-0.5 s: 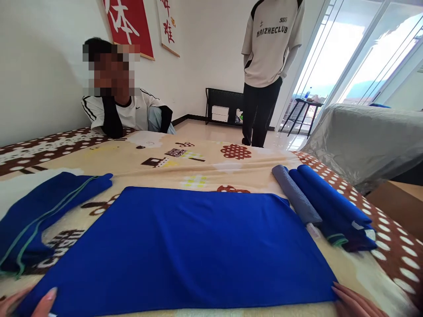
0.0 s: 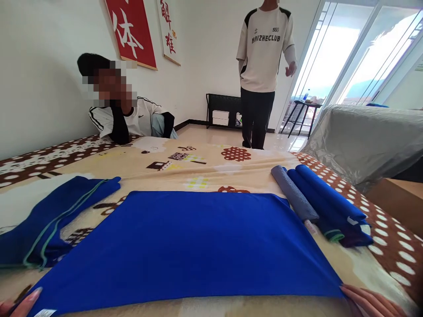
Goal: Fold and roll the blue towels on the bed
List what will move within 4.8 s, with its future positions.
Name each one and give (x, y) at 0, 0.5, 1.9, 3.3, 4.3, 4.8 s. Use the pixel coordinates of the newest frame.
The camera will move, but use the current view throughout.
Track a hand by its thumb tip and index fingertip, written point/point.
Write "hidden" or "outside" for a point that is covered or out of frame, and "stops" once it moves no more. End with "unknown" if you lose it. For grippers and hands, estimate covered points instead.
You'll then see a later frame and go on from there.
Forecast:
plain blue towel: hidden (194, 245) (204, 241) (210, 244) (212, 242) (213, 239)

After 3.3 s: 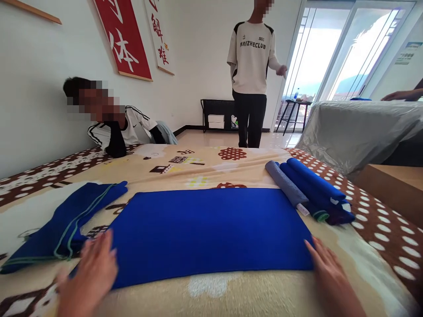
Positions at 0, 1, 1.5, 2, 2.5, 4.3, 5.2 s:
plain blue towel: (211, 231) (214, 232) (214, 225) (252, 216) (227, 209) (237, 238) (232, 229)
left hand: (128, 239)/(129, 213) (216, 191)/(213, 188) (211, 169)/(209, 169) (174, 132)/(169, 133) (147, 119)/(142, 119) (182, 273)/(179, 273) (205, 189)/(203, 189)
right hand: (316, 266)/(301, 242) (205, 264)/(202, 259) (236, 260)/(226, 254) (334, 174)/(331, 165) (312, 130)/(314, 123) (305, 267)/(303, 266) (256, 189)/(255, 187)

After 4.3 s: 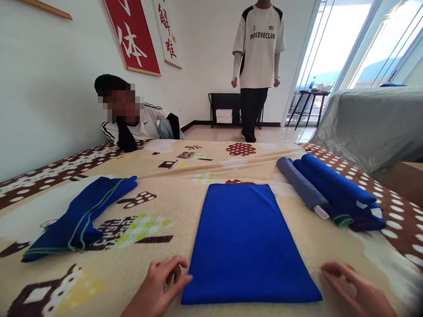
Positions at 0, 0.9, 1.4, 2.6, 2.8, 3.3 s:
plain blue towel: (246, 240) (240, 228) (240, 229) (244, 239) stops
left hand: (189, 274)/(186, 273) (212, 185)/(210, 185) (213, 183)/(209, 183) (230, 215)/(233, 200) (231, 289)/(235, 257) (244, 274)/(251, 249)
right hand: (323, 277)/(320, 275) (267, 187)/(265, 185) (266, 184)/(267, 185) (267, 214)/(267, 195) (267, 289)/(258, 258) (255, 277)/(250, 253)

